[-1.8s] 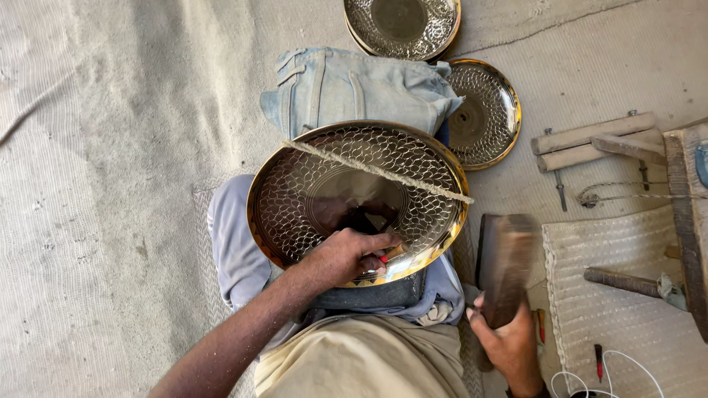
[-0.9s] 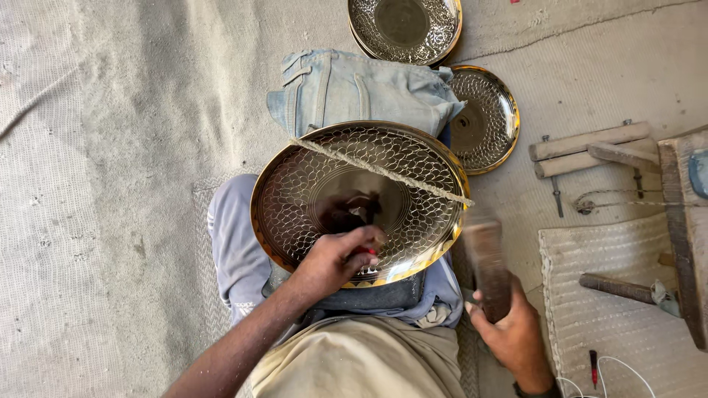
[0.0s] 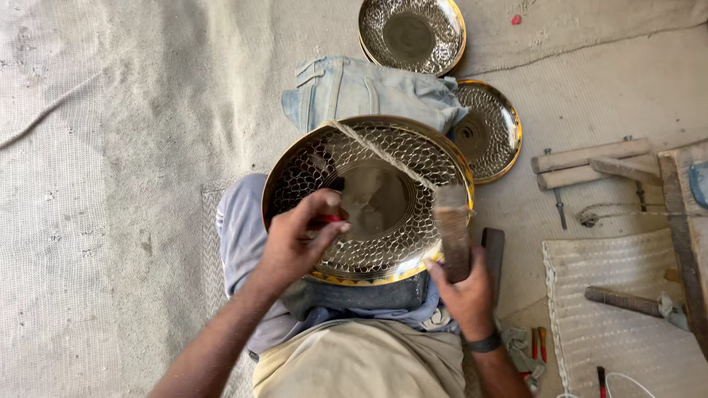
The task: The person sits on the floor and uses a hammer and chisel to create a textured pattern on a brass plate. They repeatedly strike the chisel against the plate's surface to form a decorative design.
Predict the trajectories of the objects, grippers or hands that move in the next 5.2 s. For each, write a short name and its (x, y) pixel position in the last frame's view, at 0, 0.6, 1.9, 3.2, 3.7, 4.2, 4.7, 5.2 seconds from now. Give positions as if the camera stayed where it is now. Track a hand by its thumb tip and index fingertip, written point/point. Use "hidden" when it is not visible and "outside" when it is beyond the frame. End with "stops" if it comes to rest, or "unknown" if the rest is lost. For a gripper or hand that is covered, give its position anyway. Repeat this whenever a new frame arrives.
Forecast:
wooden block mallet: (455, 241) (491, 279) (473, 262) (503, 260) (507, 255) (534, 270) (519, 263) (523, 277)
small chisel with red band: (330, 217) (411, 234) (409, 240) stops
left hand: (343, 228)/(334, 200) (400, 249)/(426, 220) (402, 249)/(426, 226) (398, 248)/(421, 225) (396, 248)/(421, 225) (396, 251)/(423, 229) (399, 253)/(426, 229) (394, 252)/(420, 232)
right hand: (427, 263)/(452, 250) (474, 299)/(496, 276) (486, 299)/(502, 267) (489, 290)/(509, 262) (493, 279)/(510, 252) (494, 282)/(510, 272) (487, 283)/(504, 267) (486, 294)/(508, 274)

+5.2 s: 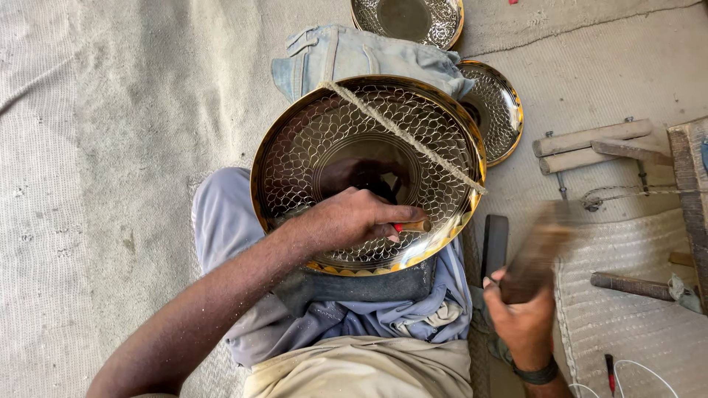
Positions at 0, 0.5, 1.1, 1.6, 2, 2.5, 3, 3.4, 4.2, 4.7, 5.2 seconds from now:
wooden block mallet: (533, 263) (494, 228) (557, 163) (510, 183) (487, 211) (493, 217) (498, 214) (517, 210) (492, 221) (550, 208) (496, 227)
small chisel with red band: (407, 227) (383, 206) (392, 199) (387, 198) (385, 204) (388, 204) (392, 204) (395, 197) (399, 203) stops
left hand: (394, 239)/(423, 215) (388, 220)/(386, 199) (394, 212)/(395, 191) (389, 213)/(389, 186) (389, 216)/(387, 188) (388, 217)/(388, 186) (390, 219)/(395, 189) (398, 215)/(395, 189) (401, 217)/(407, 184) stops
right hand: (493, 284)/(517, 262) (485, 268)/(511, 230) (512, 215)/(536, 182) (512, 228)/(529, 182) (518, 244)/(517, 197) (519, 244)/(518, 202) (512, 256)/(530, 202) (502, 260)/(525, 213) (517, 257)/(525, 207) (519, 244)/(548, 207) (519, 262)/(524, 221)

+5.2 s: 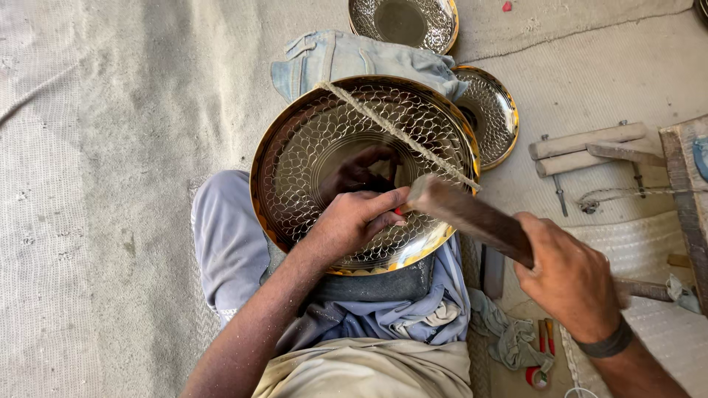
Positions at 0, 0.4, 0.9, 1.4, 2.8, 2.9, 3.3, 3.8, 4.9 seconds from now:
wooden block mallet: (496, 230) (485, 233) (481, 239) (548, 251) (479, 263) (511, 246) (474, 266) (473, 271) (478, 218)
small chisel with red band: (403, 209) (402, 213) (403, 212) (402, 230) (404, 234) (406, 232) (402, 236) (402, 233) (359, 239)
left hand: (399, 221)/(412, 187) (397, 223)/(414, 193) (397, 227)/(412, 197) (397, 244)/(417, 212) (396, 245)/(417, 219) (394, 245)/(418, 218) (394, 245)/(422, 222) (395, 246)/(422, 220) (373, 249)/(362, 237)
right hand: (519, 265)/(523, 223) (511, 266)/(521, 223) (508, 290)/(523, 241) (494, 277)/(519, 246) (495, 298)/(507, 261) (498, 288)/(509, 258) (490, 302)/(502, 263) (490, 315)/(509, 269) (496, 238)/(459, 186)

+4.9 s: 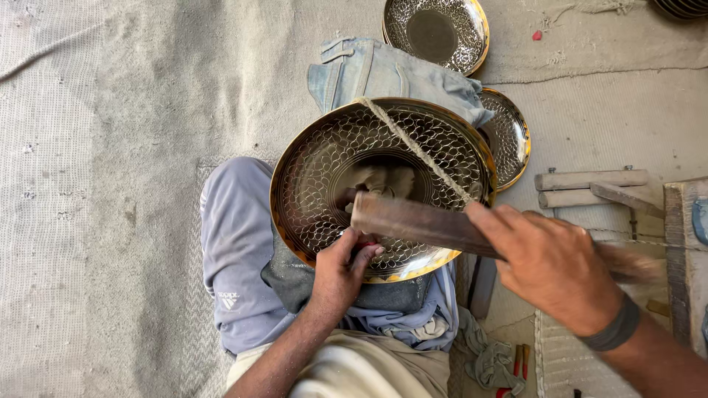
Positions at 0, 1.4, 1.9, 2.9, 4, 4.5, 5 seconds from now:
wooden block mallet: (487, 235) (469, 244) (484, 242) (467, 229) (470, 227) (467, 233) (473, 204)
right hand: (500, 258)/(474, 202) (490, 276)/(476, 215) (501, 275)/(486, 210) (498, 261)/(482, 206) (498, 269)/(487, 206) (497, 276)/(484, 209) (484, 257)/(487, 199)

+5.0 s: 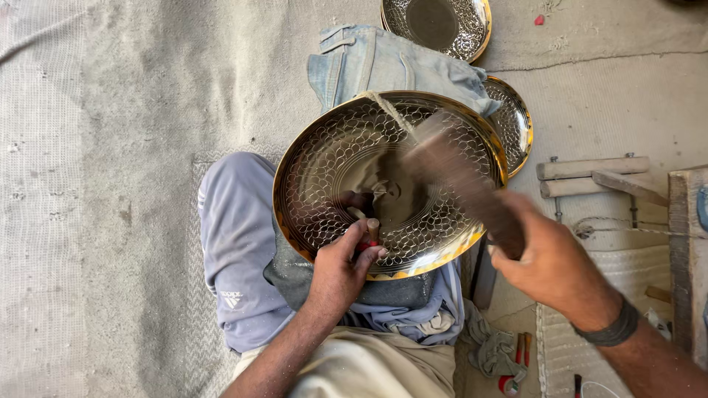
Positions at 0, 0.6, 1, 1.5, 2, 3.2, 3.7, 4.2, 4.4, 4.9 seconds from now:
wooden block mallet: (476, 197) (492, 243) (493, 242) (480, 199) (472, 213) (479, 228) (475, 203) (520, 177) (481, 202) (503, 235)
left hand: (382, 252)/(370, 224) (380, 252)/(373, 227) (380, 252)/(372, 222) (378, 250)/(367, 222) (379, 247)/(368, 220) (375, 248)/(364, 219) (373, 239)/(360, 216) (385, 245)/(375, 218) stops
right hand: (487, 250)/(490, 191) (502, 259)/(480, 207) (496, 264)/(484, 210) (490, 250)/(498, 191) (489, 253)/(483, 190) (497, 263)/(492, 199) (480, 246)/(497, 184) (494, 235)/(508, 195) (506, 234)/(494, 186) (513, 255)/(494, 201)

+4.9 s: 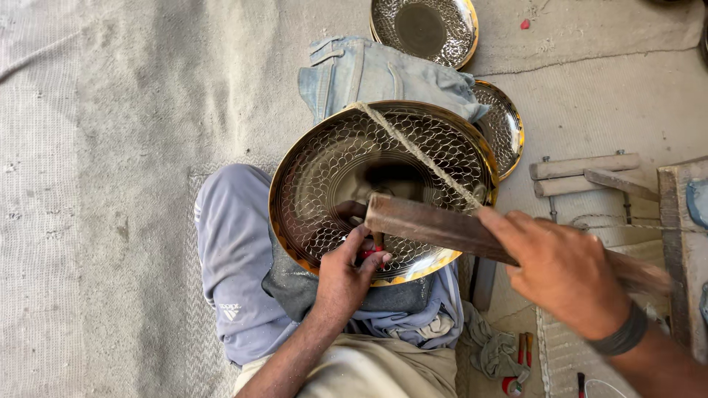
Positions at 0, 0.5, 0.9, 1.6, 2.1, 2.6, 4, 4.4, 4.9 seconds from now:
wooden block mallet: (498, 240) (477, 214) (496, 249) (492, 279) (526, 278) (487, 269) (465, 278) (537, 278) (507, 282)
small chisel with red band: (378, 243) (378, 241) (378, 247) (411, 243) (411, 245) (413, 246) (408, 250) stops
left hand: (386, 255)/(373, 227) (382, 255)/(375, 226) (385, 256)/(375, 228) (404, 261)/(422, 226) (402, 260)/(422, 232) (405, 262)/(423, 233) (402, 260)/(422, 236) stops
right hand: (508, 260)/(487, 206) (498, 260)/(493, 205) (504, 271)/(481, 212) (474, 312)/(497, 280) (483, 306)/(498, 292) (494, 304)/(516, 266) (486, 305)/(497, 275) (486, 296)/(499, 289) (483, 305)/(498, 286)

